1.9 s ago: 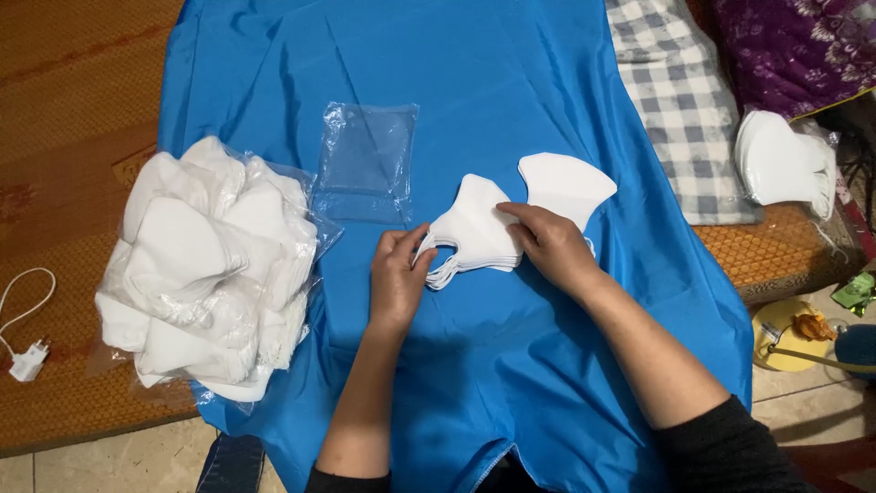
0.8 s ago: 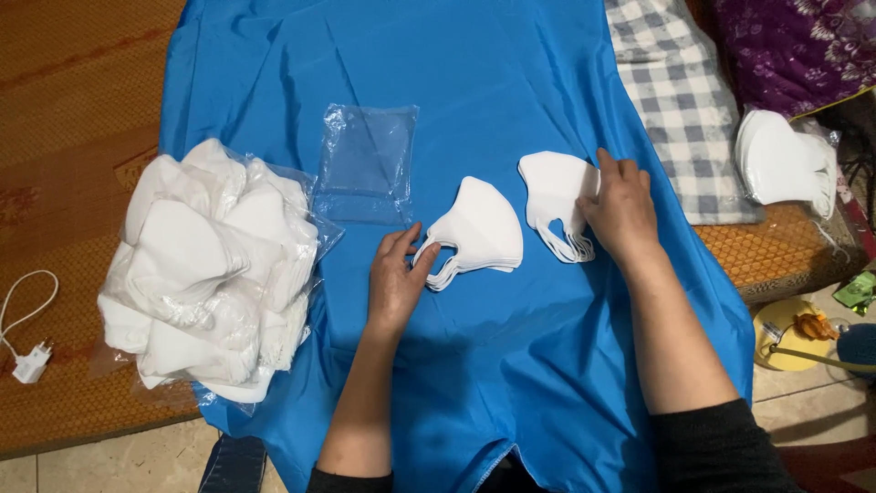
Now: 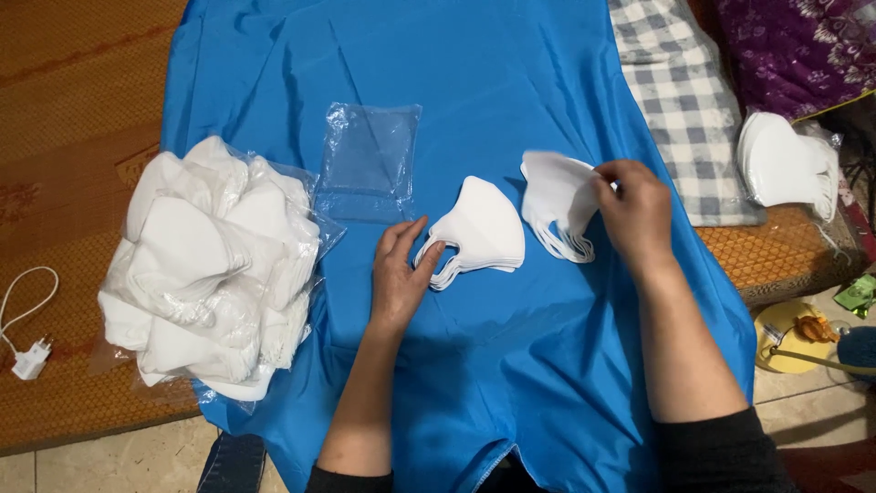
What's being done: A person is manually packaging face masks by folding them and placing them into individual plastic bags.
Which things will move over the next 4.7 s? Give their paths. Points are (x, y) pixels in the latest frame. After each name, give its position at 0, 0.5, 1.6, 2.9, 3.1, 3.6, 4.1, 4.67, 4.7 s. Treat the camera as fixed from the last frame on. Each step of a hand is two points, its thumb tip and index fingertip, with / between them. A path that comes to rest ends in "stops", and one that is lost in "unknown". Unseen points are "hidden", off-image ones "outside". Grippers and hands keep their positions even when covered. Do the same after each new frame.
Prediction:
white face mask: (561, 192) (497, 216) (477, 227) (480, 226) (480, 226) hidden hidden hidden hidden
white face mask: hidden (570, 183) (570, 183) (559, 191) (560, 189) (499, 221) (481, 219) (479, 227) (479, 227)
left hand: (441, 245)/(423, 218) (467, 265)/(434, 205) (430, 255)/(426, 230) (435, 242)/(422, 218) (438, 242)/(418, 211) (474, 268)/(435, 204) (432, 246)/(423, 222) (433, 256)/(428, 233) (433, 256)/(429, 233)
right hand: (594, 180)/(596, 173) (537, 223)/(535, 198) (515, 228)/(503, 211) (583, 208)/(585, 159) (593, 185)/(592, 173) (541, 221)/(539, 202) (523, 222)/(518, 193) (515, 227)/(504, 215) (515, 227)/(504, 215)

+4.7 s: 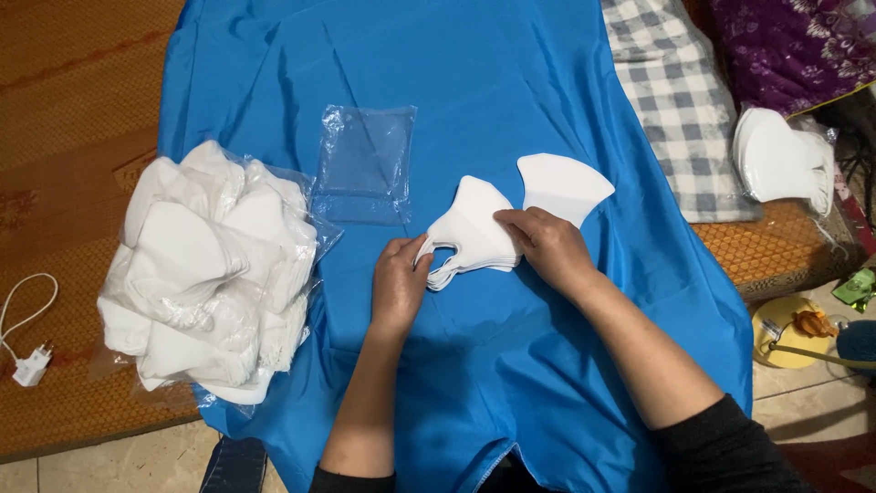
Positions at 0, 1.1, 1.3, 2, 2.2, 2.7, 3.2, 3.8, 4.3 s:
white face mask: (564, 186) (549, 190) (548, 191) (549, 189) (548, 189) (550, 191) (534, 193) (473, 215) (472, 224)
left hand: (429, 256)/(424, 234) (439, 248)/(419, 221) (439, 247)/(419, 220) (440, 248)/(422, 220) (440, 247)/(421, 220) (440, 249)/(421, 220) (449, 250)/(427, 209) (419, 244)/(409, 212) (430, 254)/(423, 228)
right hand: (510, 227)/(498, 214) (579, 201)/(584, 158) (574, 205)/(580, 164) (577, 205)/(580, 161) (575, 206)/(575, 164) (576, 202)/(579, 171) (574, 195)/(578, 182) (513, 228)/(510, 186) (511, 231)/(499, 212)

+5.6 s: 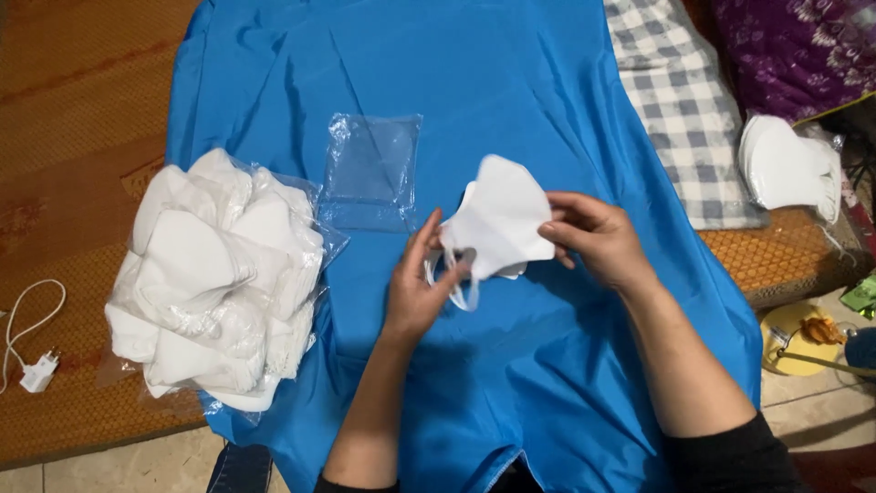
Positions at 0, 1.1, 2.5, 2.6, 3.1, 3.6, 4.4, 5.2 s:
stack of white face masks: (487, 252) (483, 232) (519, 253) (517, 252) (523, 250) (522, 255) (512, 256) (514, 256)
clear plastic bag: (371, 171) (371, 171) (371, 171) (371, 171) (371, 171) (371, 171) (371, 171) (411, 173)
left hand: (469, 268)/(436, 212) (473, 233)/(439, 211) (525, 276)/(493, 243) (523, 273)/(486, 235) (530, 270)/(502, 241) (527, 269)/(503, 249) (471, 302)/(455, 267) (405, 207)/(408, 205)
right hand: (544, 228)/(541, 199) (512, 241)/(524, 197) (531, 279)/(517, 218) (531, 277)/(523, 210) (525, 281)/(515, 220) (523, 287)/(523, 218) (525, 259)/(532, 199) (525, 259)/(524, 202)

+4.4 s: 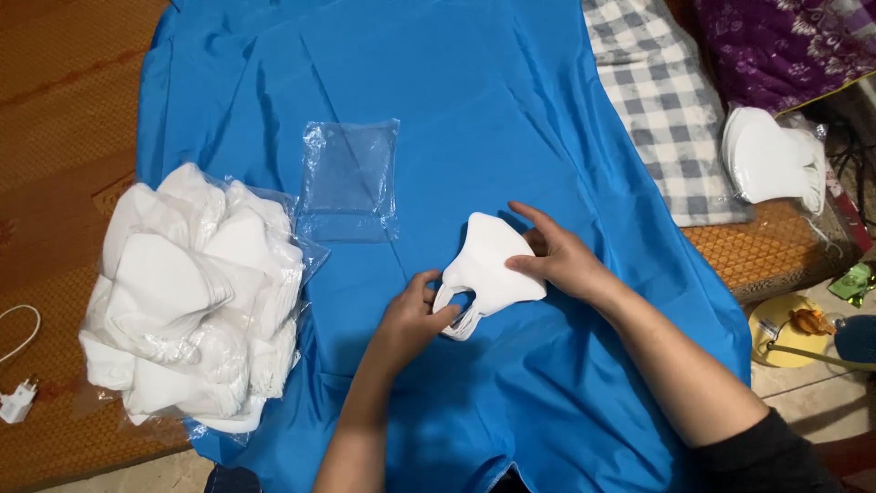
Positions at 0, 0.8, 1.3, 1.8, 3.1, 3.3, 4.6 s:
stack of white face masks: (491, 268) (490, 272) (483, 276) (479, 274) (472, 264) (477, 256) (453, 194)
clear plastic bag: (349, 179) (391, 181) (456, 187) (458, 177) (460, 194) (462, 194) (450, 195)
left hand: (457, 312)/(440, 276) (386, 216)/(390, 214) (447, 238)/(451, 229) (444, 226)/(447, 222) (458, 242)/(449, 239) (444, 254)/(445, 249) (462, 280)/(413, 221)
right hand: (509, 266)/(514, 204) (509, 266)/(505, 208) (500, 263)/(486, 219) (496, 261)/(482, 236) (513, 267)/(479, 232) (522, 255)/(490, 224) (459, 222)/(419, 188)

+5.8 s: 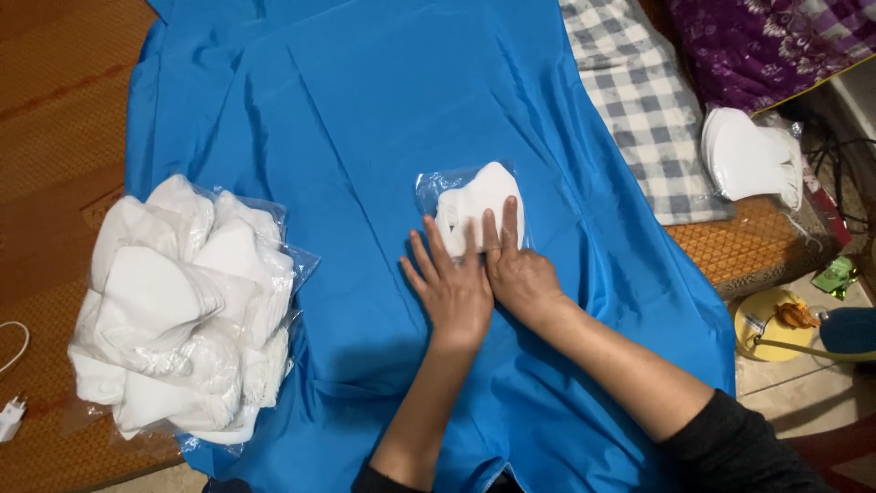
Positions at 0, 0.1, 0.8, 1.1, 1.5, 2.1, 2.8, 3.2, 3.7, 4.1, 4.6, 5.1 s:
stack of white face masks: (478, 208) (477, 207) (481, 215) (481, 213) (485, 214) (476, 223) (477, 222) (474, 222) (472, 247) (150, 259) (144, 275) (143, 280)
clear plastic bag: (469, 214) (470, 214) (477, 226) (479, 225) (481, 227) (472, 237) (471, 225) (469, 223) (467, 246) (150, 259) (147, 277) (144, 282)
left hand: (478, 260)/(471, 221) (479, 268)/(449, 226) (465, 268)/(453, 217) (473, 255)/(475, 211) (476, 252)/(476, 219) (452, 277)/(467, 262) (458, 273)/(455, 271) (449, 261)/(423, 236) (461, 289)/(443, 262) (164, 332)/(158, 295) (202, 325)/(163, 287) (223, 322)/(161, 290)
right hand: (499, 258)/(488, 213) (496, 257)/(488, 212) (499, 306)/(471, 269) (503, 313)/(474, 278) (516, 309)/(489, 283) (540, 293)/(507, 272) (521, 249)/(523, 255) (519, 241)/(522, 245) (519, 255)/(516, 252) (556, 219)/(551, 212) (711, 172)/(761, 141) (719, 178)/(732, 153)

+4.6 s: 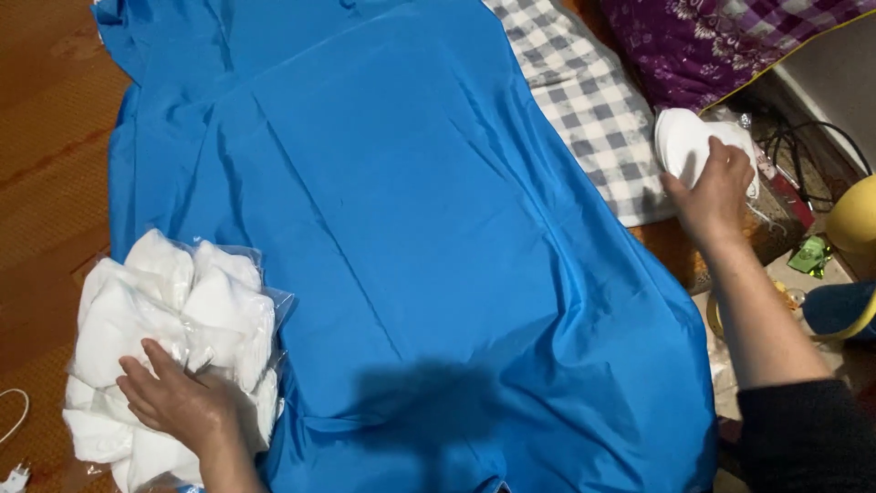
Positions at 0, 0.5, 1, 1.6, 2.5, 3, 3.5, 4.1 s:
stack of white face masks: (698, 151) (696, 152) (460, 215) (415, 280) (473, 252) (483, 247) (478, 242) (467, 245)
clear plastic bag: (706, 153) (703, 154) (465, 229) (415, 278) (305, 249) (324, 225) stops
left hand: (191, 376)/(149, 344) (211, 371)/(146, 348) (330, 321)/(323, 295) (359, 276)/(364, 263) (244, 225)/(214, 216) (367, 294)/(345, 267) (377, 297)/(374, 278) (391, 299)/(393, 280)
right hand: (665, 172)/(708, 137) (678, 175)/(687, 150) (515, 218)/(501, 180) (450, 280)/(439, 239) (495, 244)/(502, 201) (515, 233)/(518, 186) (518, 213)/(523, 179) (519, 204)/(520, 198)

